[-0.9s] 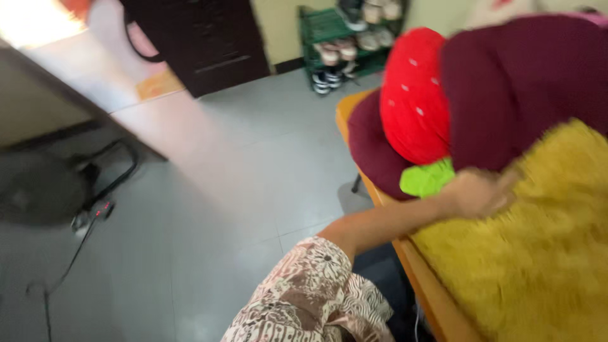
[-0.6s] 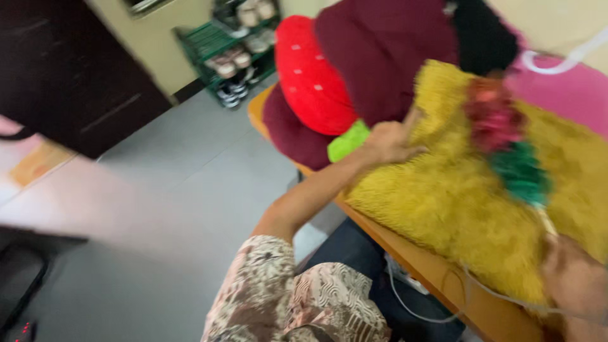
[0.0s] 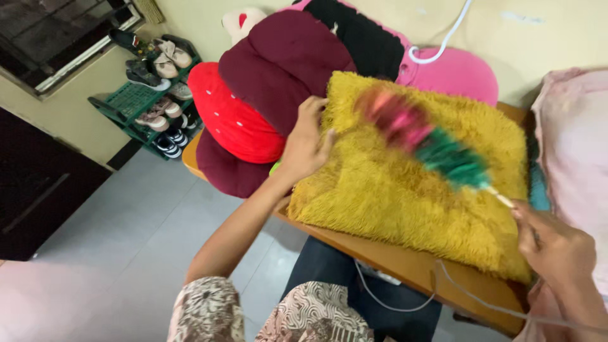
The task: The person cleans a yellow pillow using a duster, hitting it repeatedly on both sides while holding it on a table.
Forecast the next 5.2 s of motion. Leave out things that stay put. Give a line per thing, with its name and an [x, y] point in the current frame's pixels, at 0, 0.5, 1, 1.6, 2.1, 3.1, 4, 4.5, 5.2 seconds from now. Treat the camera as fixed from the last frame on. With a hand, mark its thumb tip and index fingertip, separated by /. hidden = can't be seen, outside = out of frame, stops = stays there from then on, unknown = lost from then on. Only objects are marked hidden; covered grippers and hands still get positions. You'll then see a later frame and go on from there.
pink and green feather duster: [432, 147] [423, 136] [420, 151] [417, 154] [422, 152] [422, 154] [424, 150] [391, 170] [512, 169]
left hand: [331, 132]/[324, 106] [348, 110]/[345, 106] [461, 1]/outside outside [395, 88]/[393, 62] outside [372, 104]/[370, 84] [365, 100]/[369, 87] [369, 110]/[366, 97]
right hand: [515, 221]/[509, 210] [511, 185]/[510, 178] [492, 189]/[495, 185] [490, 189]/[494, 184] [491, 189]/[494, 185] [489, 189]/[496, 184] [492, 189]/[498, 184] [477, 235]/[474, 240] [528, 228]/[533, 237]

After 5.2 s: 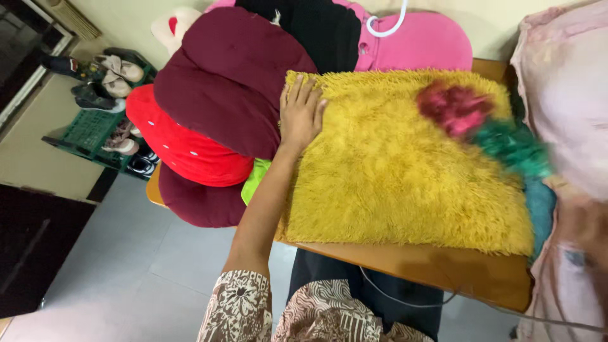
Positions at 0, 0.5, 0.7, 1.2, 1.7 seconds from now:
pink and green feather duster: [489, 133] [401, 167] [431, 96] [385, 162] [396, 150]
left hand: [324, 101]/[318, 86] [312, 72]/[312, 66] [311, 81]/[311, 72] stops
right hand: [514, 195]/[522, 201] [537, 158]/[539, 154] [523, 156]/[535, 163] [489, 177]/[504, 181] [499, 162]/[512, 161]

